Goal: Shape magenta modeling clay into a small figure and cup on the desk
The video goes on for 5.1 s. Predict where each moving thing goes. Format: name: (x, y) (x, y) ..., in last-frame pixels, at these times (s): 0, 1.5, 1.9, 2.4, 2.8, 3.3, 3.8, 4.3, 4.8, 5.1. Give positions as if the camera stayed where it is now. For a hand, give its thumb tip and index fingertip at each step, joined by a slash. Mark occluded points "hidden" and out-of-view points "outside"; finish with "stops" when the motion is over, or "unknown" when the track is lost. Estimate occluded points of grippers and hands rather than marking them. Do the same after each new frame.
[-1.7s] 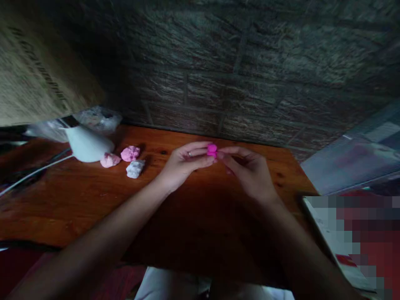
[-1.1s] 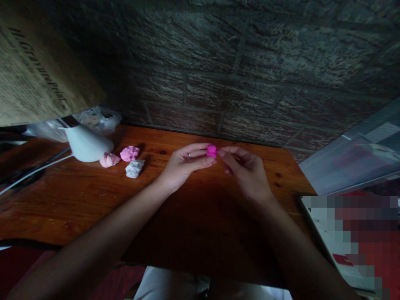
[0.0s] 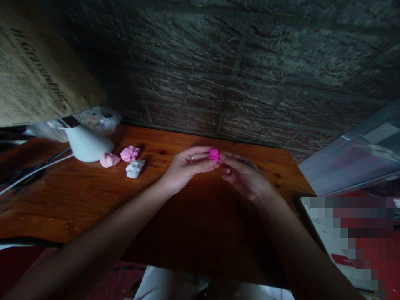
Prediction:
small magenta clay figure: (214, 155) (214, 158) (210, 151) stops
left hand: (216, 164)/(215, 149) (220, 168)/(216, 155) (215, 162)/(212, 149) (215, 162)/(211, 150) (212, 158)/(211, 148) (210, 159)/(209, 149) (209, 157)/(210, 150) (208, 157)/(208, 150) (209, 157)/(209, 153) (211, 162)/(211, 151)
right hand: (220, 156)/(218, 155) (214, 161)/(217, 164) (216, 157)/(217, 159) (218, 157)/(220, 163) (228, 153)/(225, 150) (221, 155)/(219, 153) (220, 156)/(219, 154) (220, 158)/(218, 155) (218, 159)/(215, 156) (216, 161)/(214, 156)

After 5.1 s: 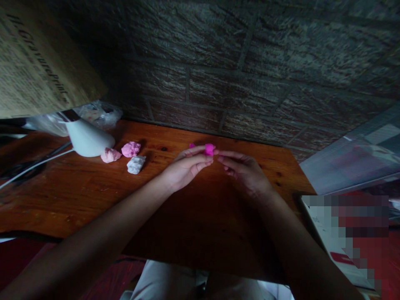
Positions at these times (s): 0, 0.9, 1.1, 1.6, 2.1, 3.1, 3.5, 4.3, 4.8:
small magenta clay figure: (210, 150) (184, 131) (186, 133) (194, 137) (206, 145) (218, 155) stops
left hand: (213, 160)/(213, 149) (190, 136)/(188, 130) (191, 138)/(188, 132) (193, 143)/(197, 137) (207, 153)/(207, 142) (223, 166)/(219, 157) (223, 164)/(219, 156) (223, 165)/(220, 150) (223, 167)/(221, 151)
right hand: (218, 160)/(216, 154) (213, 157)/(213, 161) (204, 153)/(202, 153) (196, 157)/(193, 156) (223, 144)/(220, 138) (219, 160)/(214, 150) (222, 158)/(218, 148) (223, 156)/(221, 152) (224, 156)/(218, 153)

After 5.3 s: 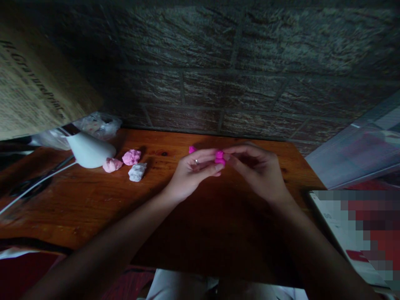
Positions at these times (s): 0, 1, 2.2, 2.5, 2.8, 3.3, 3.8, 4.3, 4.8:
left hand: (222, 170)/(220, 153) (222, 168)/(220, 155) (218, 161)/(217, 151) (220, 165)/(218, 151) (222, 166)/(220, 152) (219, 161)/(219, 151) stops

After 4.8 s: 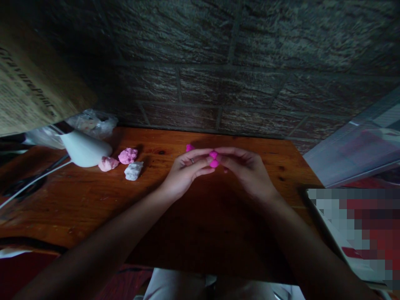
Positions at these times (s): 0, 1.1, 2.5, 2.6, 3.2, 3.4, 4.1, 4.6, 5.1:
small magenta clay figure: (214, 159) (215, 157) (219, 154) stops
left hand: (215, 161)/(214, 151) (214, 159)/(214, 150) (218, 158)/(217, 145) (222, 157)/(219, 148) (223, 162)/(219, 155) (223, 162)/(217, 155) (221, 167)/(216, 158) stops
right hand: (216, 157)/(213, 151) (217, 156)/(214, 151) (224, 153)/(216, 145) (226, 152)/(219, 144) (225, 155)/(221, 143) (224, 155)/(221, 145) (223, 157)/(223, 148) (223, 157)/(221, 147) (224, 154)/(224, 150)

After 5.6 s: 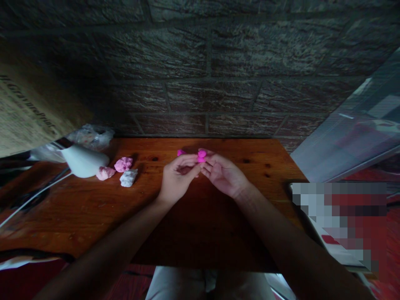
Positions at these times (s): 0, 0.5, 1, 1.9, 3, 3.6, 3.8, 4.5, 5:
right hand: (205, 157)/(205, 152) (205, 155)/(202, 147) (203, 153)/(202, 148) (204, 152)/(201, 151) (199, 161)/(196, 146) (197, 159)/(195, 149) (197, 160)/(194, 150) (197, 158)/(193, 150) (200, 155)/(195, 148)

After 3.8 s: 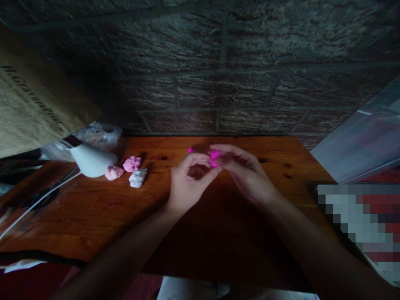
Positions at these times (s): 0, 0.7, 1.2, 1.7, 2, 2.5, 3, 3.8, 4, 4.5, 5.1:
small magenta clay figure: (214, 158) (214, 159) (216, 156) (218, 159) (216, 157) (216, 158) (215, 158) (213, 156) (224, 148) (233, 153) (230, 149)
left hand: (220, 168)/(212, 163) (221, 167)/(211, 164) (222, 168)/(213, 160) (216, 165)/(216, 152) (214, 162)/(213, 152) (216, 167)/(214, 155) (215, 166)/(215, 154) (209, 158)/(212, 148) (206, 155)/(205, 145) (198, 153)/(196, 147) (188, 148)/(186, 144)
right hand: (214, 160)/(211, 149) (215, 158)/(210, 149) (218, 155)/(211, 146) (219, 156)/(212, 145) (220, 155)/(214, 149) (217, 157)/(214, 152) (216, 160)/(213, 153) (209, 170)/(209, 150) (221, 158)/(223, 144) (231, 160)/(231, 147) (228, 152)/(230, 147)

